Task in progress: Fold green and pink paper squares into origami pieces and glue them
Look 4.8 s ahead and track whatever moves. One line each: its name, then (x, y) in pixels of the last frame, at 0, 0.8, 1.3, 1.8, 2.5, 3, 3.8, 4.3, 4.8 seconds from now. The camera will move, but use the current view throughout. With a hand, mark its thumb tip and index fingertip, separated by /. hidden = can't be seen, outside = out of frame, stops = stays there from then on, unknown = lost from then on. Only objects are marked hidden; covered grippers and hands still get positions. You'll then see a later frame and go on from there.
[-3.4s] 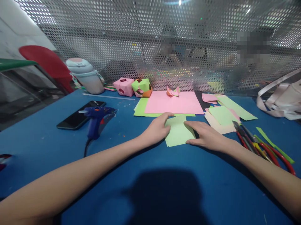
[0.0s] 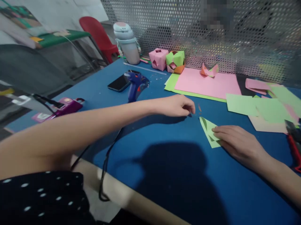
light green paper square: (210, 133) (211, 132) (211, 133) (216, 134) (217, 131) (214, 130) stops
blue hot glue gun: (136, 83) (135, 82) (130, 83) stops
left hand: (185, 115)/(194, 117) (106, 119)/(113, 117) (186, 114)/(188, 113) (207, 120)/(216, 124) (209, 115)/(213, 120) (206, 113)/(210, 118) stops
right hand: (220, 142)/(213, 136) (220, 141)/(215, 135) (220, 139)/(214, 136) (226, 137)/(220, 134) (229, 141)/(222, 137) (223, 140)/(216, 137) stops

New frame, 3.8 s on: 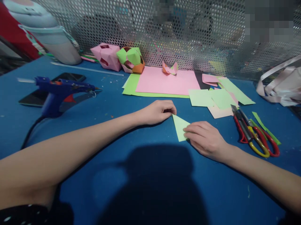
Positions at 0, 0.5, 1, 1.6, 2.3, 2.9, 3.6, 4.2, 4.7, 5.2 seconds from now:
light green paper square: (181, 128) (181, 128) (181, 128) (184, 132) (185, 125) (184, 127) (183, 128) (183, 125) (181, 126) (178, 120)
left hand: (171, 113)/(175, 117) (170, 113)/(175, 116) (170, 113)/(175, 117) (176, 124)/(182, 126) (183, 140)/(182, 133) (181, 133)/(176, 128) (177, 123)/(174, 123) (174, 141)/(177, 144) (192, 159)/(183, 143) (195, 163)/(184, 143)
right hand: (191, 139)/(184, 137) (190, 139)/(184, 138) (190, 139)/(184, 137) (190, 144)/(184, 139) (189, 145)/(185, 138) (189, 145)/(183, 135) (191, 145)/(184, 137) (191, 144)/(183, 136) (191, 137)/(184, 128) (184, 133)/(174, 123)

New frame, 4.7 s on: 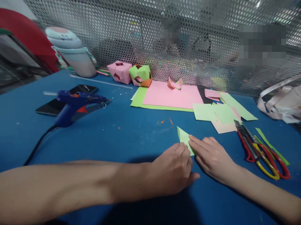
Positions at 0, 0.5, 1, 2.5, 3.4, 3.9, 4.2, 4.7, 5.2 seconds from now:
light green paper square: (186, 141) (183, 134) (182, 141) (182, 140) (185, 142) (190, 142) (195, 144) stops
left hand: (198, 177)/(188, 159) (201, 182)/(189, 158) (200, 184)/(188, 160) (200, 183)/(189, 162) (198, 185)/(189, 158) (196, 182)/(190, 157) (193, 163)/(186, 157) (190, 155)/(191, 137) (186, 149)/(192, 139)
right hand: (196, 153)/(189, 143) (189, 147)/(179, 137) (190, 145)/(176, 132) (178, 150)/(170, 129) (186, 158)/(175, 131) (218, 191)/(204, 149) (229, 178)/(219, 157) (209, 157)/(207, 137) (207, 152)/(205, 137)

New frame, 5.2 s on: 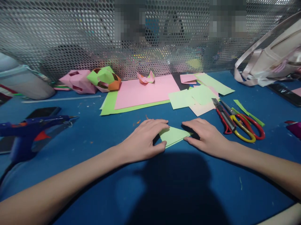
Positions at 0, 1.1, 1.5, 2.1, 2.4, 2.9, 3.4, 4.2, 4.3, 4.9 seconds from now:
light green paper square: (173, 136) (177, 142) (179, 141) (177, 141) (177, 141) (173, 140) (171, 129) (175, 140) (177, 138) (178, 136)
left hand: (164, 142)/(170, 130) (167, 144)/(170, 143) (171, 155)/(177, 149) (170, 152)/(175, 136) (172, 145)/(176, 136) (173, 142)/(176, 133) (166, 133)/(169, 122) (165, 136)/(167, 116) (166, 134)/(165, 114) (168, 136)/(165, 110)
right hand: (186, 138)/(182, 125) (199, 130)/(192, 130) (198, 131)/(188, 129) (199, 132)/(187, 127) (190, 135)/(181, 129) (185, 131)/(183, 132) (181, 125)/(181, 128) (181, 129)/(182, 130) (182, 126)/(185, 127) (185, 127)/(181, 119)

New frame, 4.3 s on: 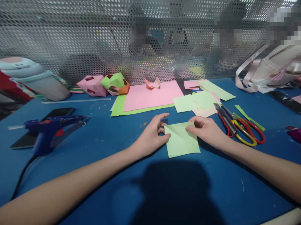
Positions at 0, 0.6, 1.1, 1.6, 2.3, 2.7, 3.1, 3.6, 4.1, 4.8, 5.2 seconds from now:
light green paper square: (182, 139) (183, 137) (181, 133) (181, 139) (177, 141) (175, 143) stops
left hand: (171, 135)/(170, 116) (173, 137)/(171, 112) (172, 135)/(171, 115) (167, 133)/(172, 128) (164, 130)/(166, 132) (162, 131)/(165, 134) stops
right hand: (187, 128)/(189, 129) (188, 129)/(185, 121) (188, 128)/(186, 124) (191, 132)/(187, 131) (187, 143)/(177, 140) (189, 145)/(177, 143) (187, 146)/(177, 145) (185, 149)/(176, 148) (185, 149)/(177, 149) (184, 149)/(177, 151) (185, 149)/(178, 152)

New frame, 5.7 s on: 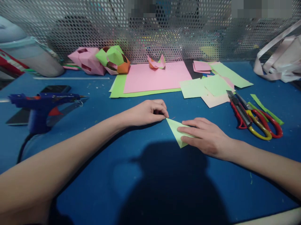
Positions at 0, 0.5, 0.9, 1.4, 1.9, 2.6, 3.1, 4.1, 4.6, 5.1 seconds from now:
light green paper square: (179, 132) (178, 131) (179, 129) (178, 129) (172, 128) (181, 134) (181, 134) (174, 127) (170, 123) (174, 129)
left hand: (166, 117)/(168, 120) (164, 111)/(168, 114) (180, 154)/(181, 152) (195, 175)/(189, 153) (196, 176)/(191, 148) (178, 142)/(184, 143) (179, 145)/(182, 149) (189, 161)/(182, 153) (194, 173)/(183, 155) (195, 173)/(183, 154)
right hand: (190, 139)/(182, 140) (192, 146)/(183, 142) (192, 146)/(191, 148) (191, 148)/(181, 144) (183, 151)/(172, 131) (192, 137)/(177, 126) (193, 137)/(177, 127) (193, 145)/(175, 134) (181, 141)/(165, 130) (181, 138)/(167, 122)

